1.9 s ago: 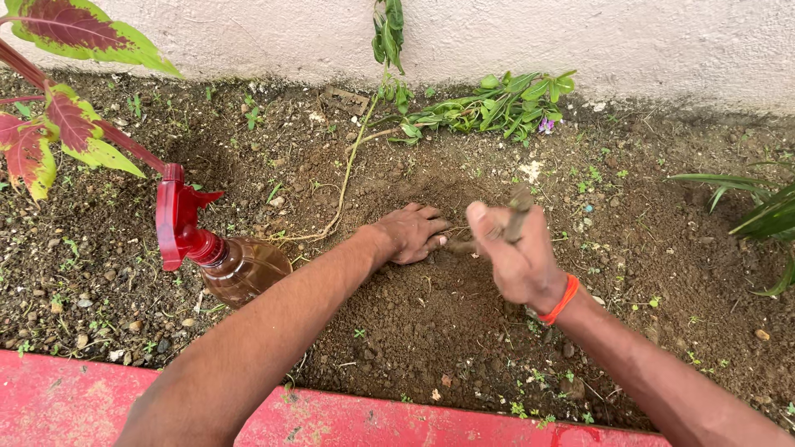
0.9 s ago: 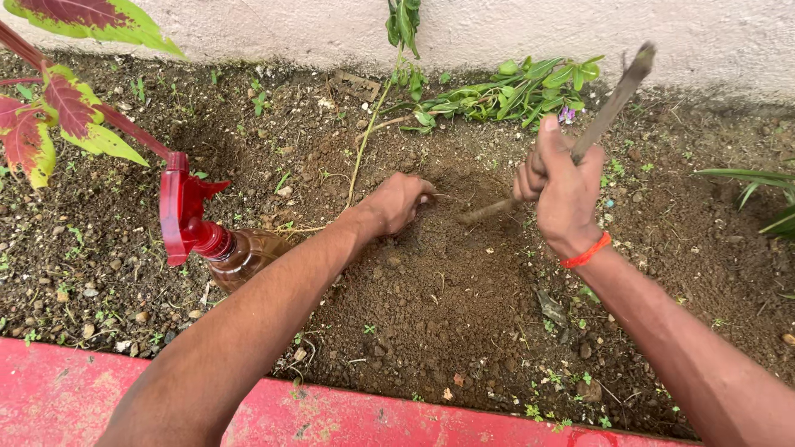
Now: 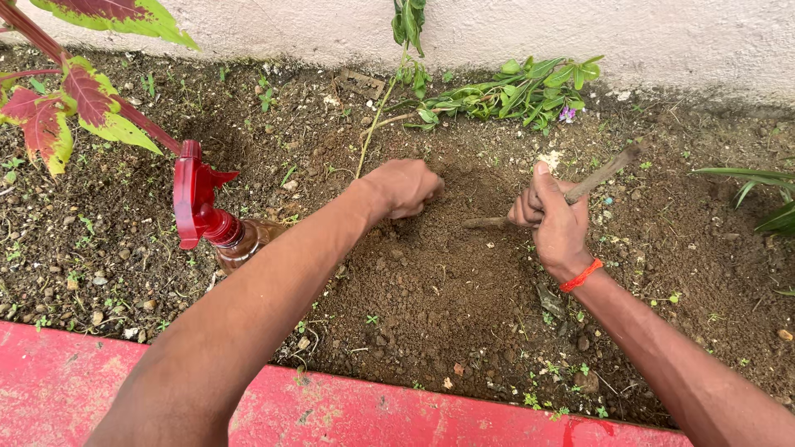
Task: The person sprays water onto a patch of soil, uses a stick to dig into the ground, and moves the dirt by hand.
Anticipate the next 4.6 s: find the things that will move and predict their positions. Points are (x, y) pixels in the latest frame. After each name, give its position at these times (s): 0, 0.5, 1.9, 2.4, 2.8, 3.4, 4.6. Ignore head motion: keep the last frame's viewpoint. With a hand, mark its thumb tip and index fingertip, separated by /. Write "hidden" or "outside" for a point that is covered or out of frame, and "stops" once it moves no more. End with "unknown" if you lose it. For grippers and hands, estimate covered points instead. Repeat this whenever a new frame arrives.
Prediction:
wooden stick: (562, 200) (560, 205) (580, 211) (565, 221) (570, 224) (585, 156) (597, 169)
left hand: (414, 194)/(416, 202) (405, 210)/(391, 195) (447, 146)/(456, 155) (540, 133)/(559, 125) (536, 131)/(551, 98) (418, 191)/(427, 192) (395, 197)/(412, 198)
right hand: (550, 165)/(545, 211) (547, 169)/(545, 217) (563, 175)/(560, 222) (555, 187)/(552, 233) (556, 187)/(553, 235) (561, 125)/(562, 184) (571, 134)/(575, 193)

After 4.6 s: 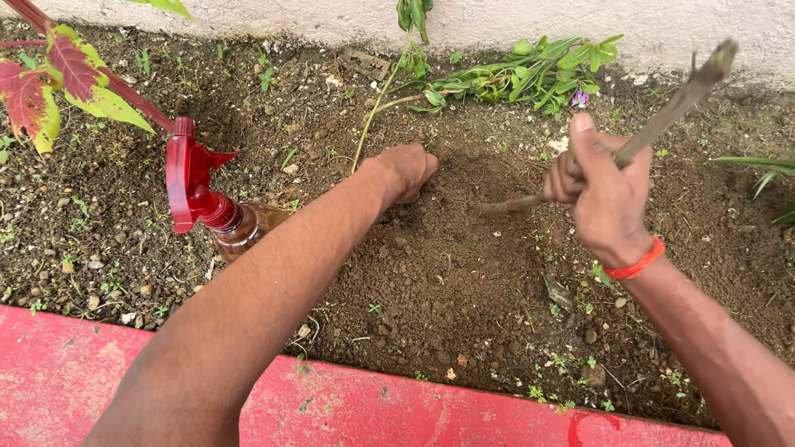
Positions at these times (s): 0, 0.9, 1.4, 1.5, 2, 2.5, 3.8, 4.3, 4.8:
wooden stick: (616, 159) (600, 150) (502, 323) (510, 310) (600, 160) (645, 166) (619, 142) (617, 198) (522, 284)
left hand: (401, 185)/(419, 186) (446, 217)/(487, 202) (444, 218)/(484, 205) (443, 219)/(484, 205) (444, 221)/(483, 205) (441, 217)/(481, 202) (450, 182)/(457, 182) (435, 185)/(456, 189) (449, 208)/(452, 195)
right hand: (590, 121)/(590, 184) (577, 115)/(582, 177) (470, 309)/(499, 315) (469, 291)/(497, 300) (572, 126)/(581, 184) (666, 111)/(654, 166) (604, 105)/(594, 164) (600, 157)/(594, 214) (479, 265)/(507, 287)

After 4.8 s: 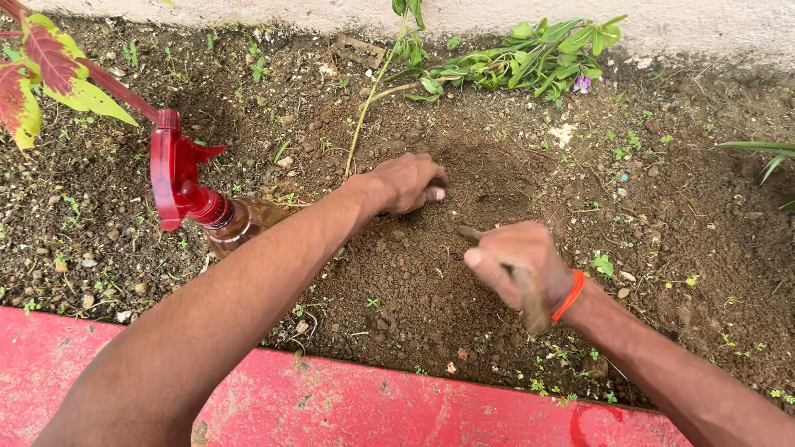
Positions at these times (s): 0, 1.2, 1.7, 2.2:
wooden stick: (515, 273) (514, 283) (554, 188) (541, 219)
left hand: (443, 198)/(445, 185) (424, 211)/(447, 182) (424, 201)/(436, 191) (430, 210)/(443, 188)
right hand: (472, 255)/(500, 276) (489, 256)/(467, 236) (524, 185)/(519, 176) (492, 219)/(496, 214)

